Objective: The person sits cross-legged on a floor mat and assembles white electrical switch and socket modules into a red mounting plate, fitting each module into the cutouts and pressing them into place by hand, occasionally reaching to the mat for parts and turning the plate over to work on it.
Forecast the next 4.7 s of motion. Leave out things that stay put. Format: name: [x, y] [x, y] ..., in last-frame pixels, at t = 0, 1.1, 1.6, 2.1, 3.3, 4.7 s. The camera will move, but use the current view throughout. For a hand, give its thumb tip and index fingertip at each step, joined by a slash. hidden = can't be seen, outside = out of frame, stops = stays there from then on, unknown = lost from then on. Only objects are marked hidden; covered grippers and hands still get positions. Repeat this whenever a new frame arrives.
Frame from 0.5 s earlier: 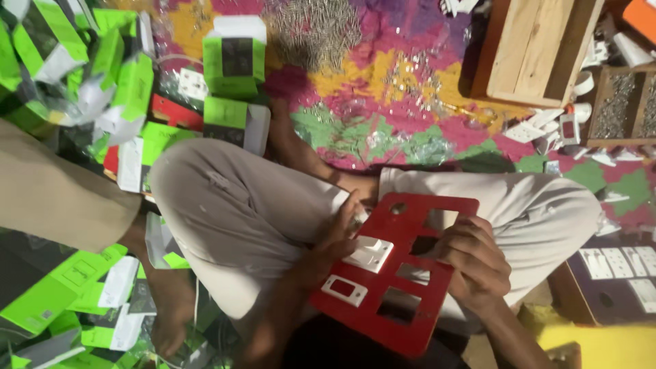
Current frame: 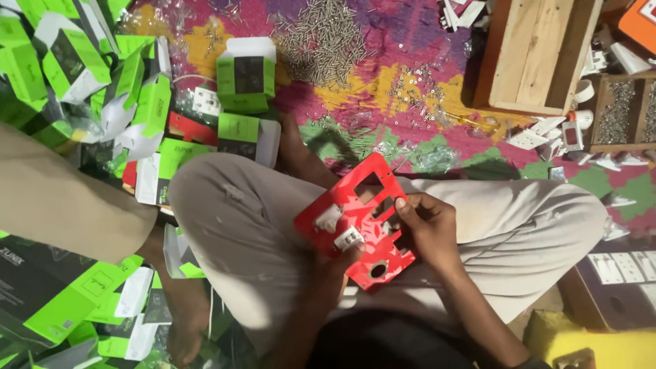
red mounting plate with white modules: [359, 222] [377, 232] [382, 226] [382, 225] [378, 220] [408, 175]
left hand: [357, 251]/[348, 225] [377, 263]/[376, 240] [383, 256]/[384, 237] [383, 256]/[380, 235] [379, 255]/[372, 233] [370, 205]/[370, 186]
right hand: [398, 202]/[393, 207] [404, 90]/[409, 89] [399, 232]/[391, 226] [398, 238]/[391, 234] [392, 255]/[407, 261] [440, 183]/[428, 192]

